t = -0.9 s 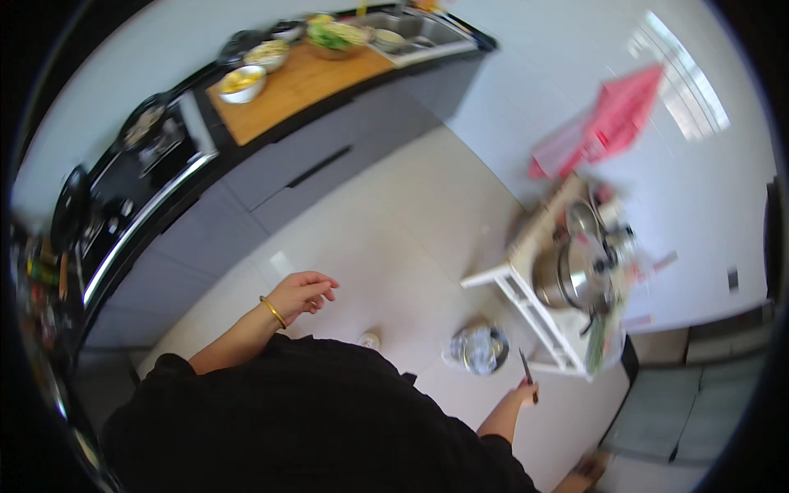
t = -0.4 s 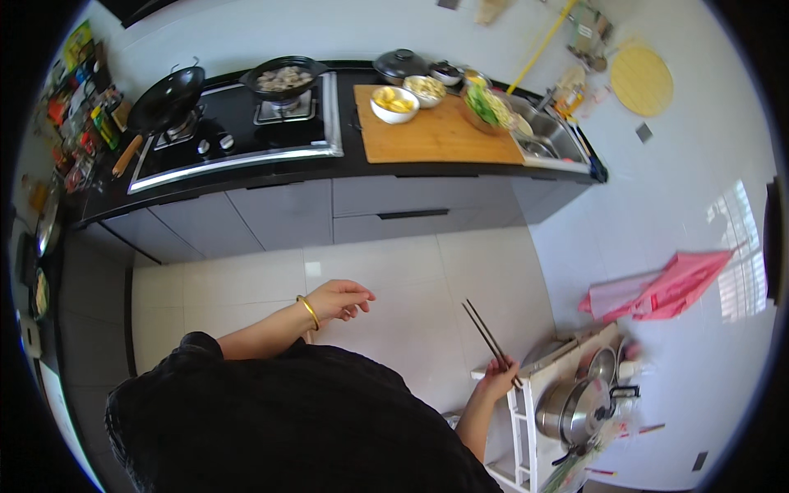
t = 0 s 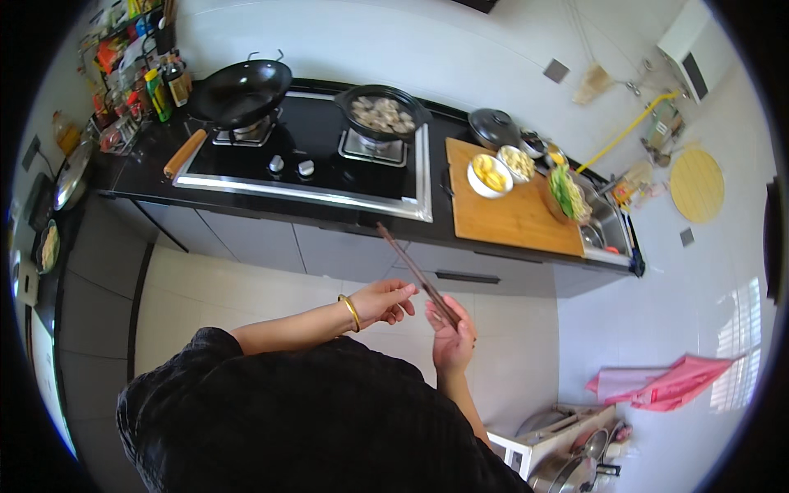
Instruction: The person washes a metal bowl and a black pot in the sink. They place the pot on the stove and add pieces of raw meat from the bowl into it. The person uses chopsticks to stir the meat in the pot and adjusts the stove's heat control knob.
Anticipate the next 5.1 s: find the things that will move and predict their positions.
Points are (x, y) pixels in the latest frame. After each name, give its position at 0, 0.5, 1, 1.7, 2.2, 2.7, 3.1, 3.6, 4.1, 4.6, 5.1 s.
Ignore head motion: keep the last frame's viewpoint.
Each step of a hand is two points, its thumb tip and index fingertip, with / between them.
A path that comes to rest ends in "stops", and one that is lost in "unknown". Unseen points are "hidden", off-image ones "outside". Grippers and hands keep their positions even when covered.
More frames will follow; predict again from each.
pair of brown wooden chopsticks: (420, 277) (382, 219) (505, 190) (498, 180) stops
left hand: (409, 288)/(416, 298) (393, 215)/(394, 217) (383, 195)/(386, 199) (333, 175)/(338, 180) (297, 167)/(295, 185) (299, 165)/(291, 185) (300, 166)/(292, 186) (300, 166)/(290, 185) (303, 174)/(297, 169) (300, 180)/(297, 171) (312, 188)/(299, 168)
right hand: (463, 321)/(449, 300) (426, 256)/(418, 244) (510, 212)/(507, 209) (506, 200)/(507, 200) (518, 200)/(521, 196) (495, 199)/(496, 195) (490, 203)/(490, 201) (466, 235)/(473, 231) (461, 235)/(470, 234) (460, 237)/(469, 235) (457, 235)/(467, 229)

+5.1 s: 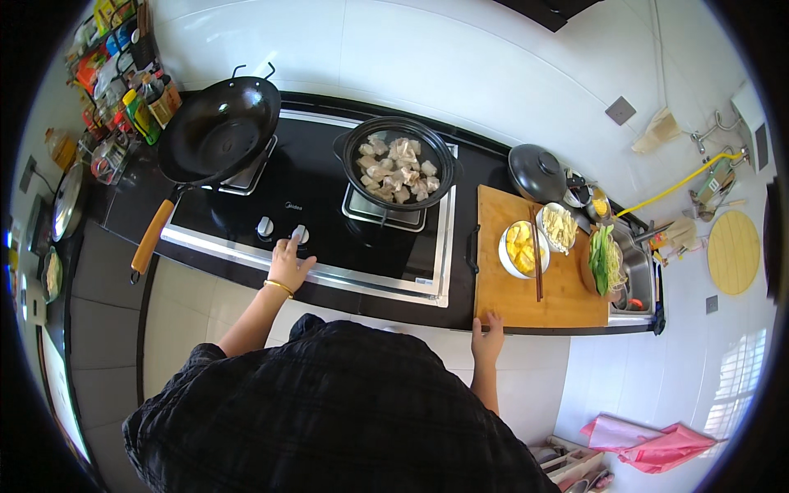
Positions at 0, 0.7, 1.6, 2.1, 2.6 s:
left hand: (312, 259)/(297, 233) (365, 292)/(370, 273) (586, 380)/(591, 367) (647, 334)/(648, 324) (656, 289)/(656, 276)
right hand: (477, 321)/(490, 312) (483, 363)/(495, 358) (597, 431)/(601, 428) (683, 354)/(686, 350) (713, 245)/(714, 243)

